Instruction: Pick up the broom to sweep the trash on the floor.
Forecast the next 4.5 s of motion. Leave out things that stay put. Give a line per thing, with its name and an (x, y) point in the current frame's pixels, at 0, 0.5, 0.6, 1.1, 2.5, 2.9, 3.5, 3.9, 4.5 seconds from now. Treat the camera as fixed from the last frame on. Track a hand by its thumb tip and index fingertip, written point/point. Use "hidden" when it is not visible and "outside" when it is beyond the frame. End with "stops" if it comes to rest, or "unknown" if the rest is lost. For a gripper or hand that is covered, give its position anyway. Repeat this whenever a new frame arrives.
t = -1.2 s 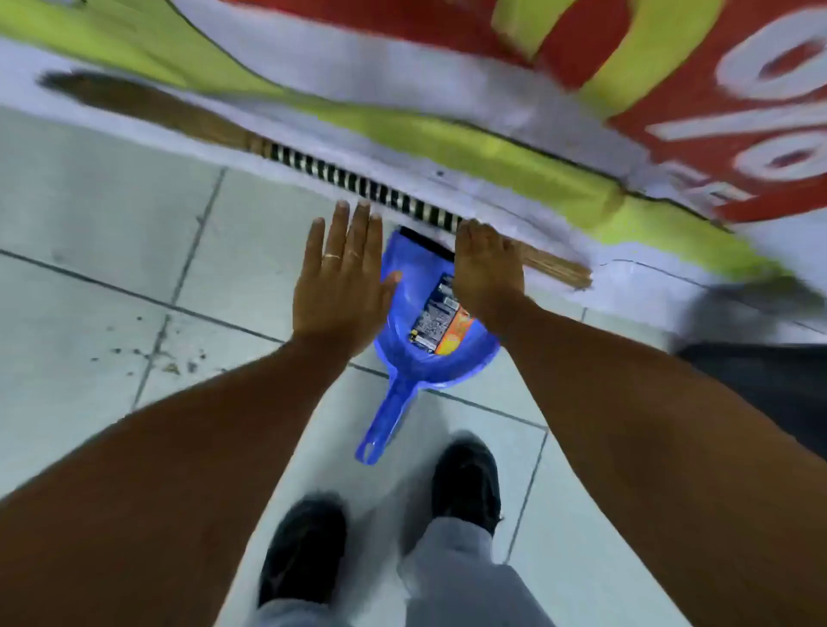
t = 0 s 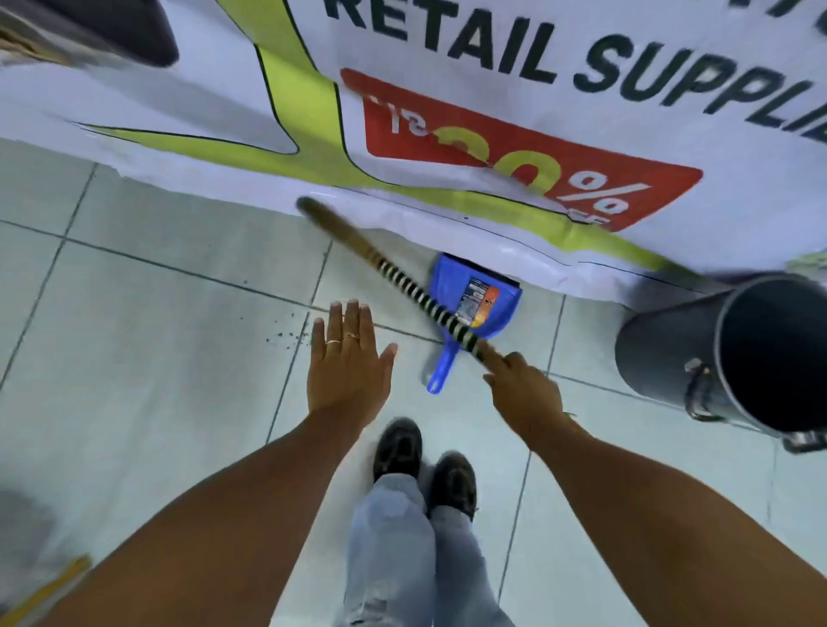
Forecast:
straw broom with striped handle: (420, 297) (397, 429) (387, 453) (379, 514) (352, 301) (301, 229) (366, 292) (239, 486) (269, 485)
small pile of brown crumbs: (284, 339) (284, 339) (287, 336) (290, 339) (290, 339) (290, 339) (266, 337) (220, 375) (222, 395)
left hand: (386, 345)/(355, 313) (367, 476)/(335, 432) (356, 497)/(323, 453) (294, 514)/(265, 464) (290, 325)/(263, 331) (281, 329)/(249, 326) (274, 377)/(238, 368) (177, 492)/(146, 474) (146, 572)/(119, 540)
right hand: (488, 374)/(478, 339) (449, 486)/(442, 457) (440, 511)/(433, 478) (388, 601)/(395, 580) (445, 328)/(427, 311) (364, 237)/(346, 229) (470, 301)/(431, 279) (291, 526)/(284, 498) (318, 583)/(321, 541)

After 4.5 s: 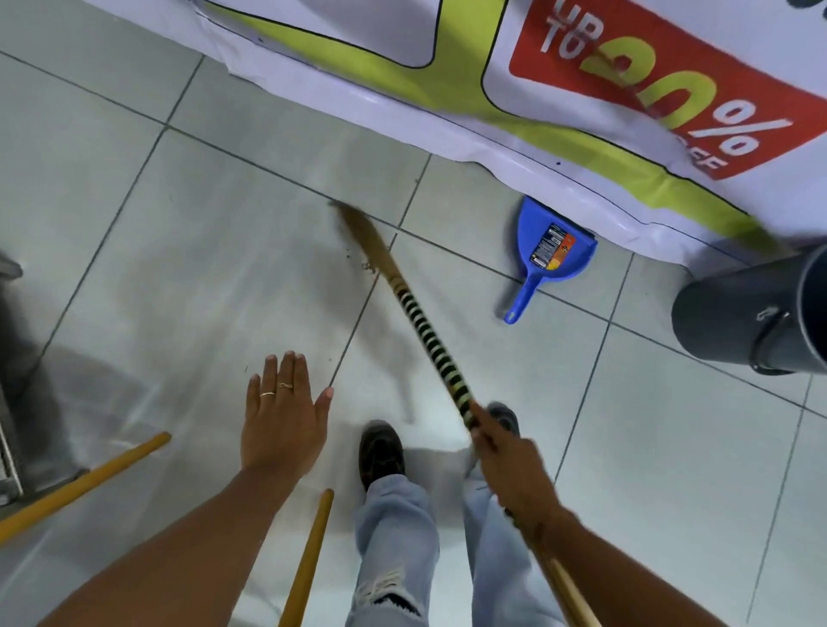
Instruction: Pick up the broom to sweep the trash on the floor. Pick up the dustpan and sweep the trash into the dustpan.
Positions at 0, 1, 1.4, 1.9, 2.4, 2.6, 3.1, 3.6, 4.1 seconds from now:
straw broom with striped handle: (429, 339) (584, 261) (578, 259) (541, 257) (470, 296) (463, 335) (486, 328) (492, 299) (688, 315)
blue plastic dustpan: (550, 248) (550, 248) (554, 242) (497, 295) (343, 319) (333, 318) (330, 334) (386, 296) (670, 233)
small pile of brown crumbs: (370, 266) (375, 263) (375, 263) (375, 263) (375, 263) (360, 292) (320, 368) (370, 338) (586, 273)
left hand: (322, 395)/(291, 369) (513, 316)/(490, 285) (543, 287)/(519, 265) (474, 342)/(459, 332) (319, 375)/(302, 365) (308, 375)/(293, 363) (300, 390)/(287, 381) (366, 354)/(348, 342) (613, 264)/(603, 244)
right hand: (479, 419)/(473, 392) (637, 348)/(641, 348) (606, 306)/(606, 302) (569, 298)/(570, 297) (496, 324)/(495, 312) (499, 359)/(493, 341) (519, 352)/(514, 337) (527, 330)/(528, 309) (700, 350)/(698, 322)

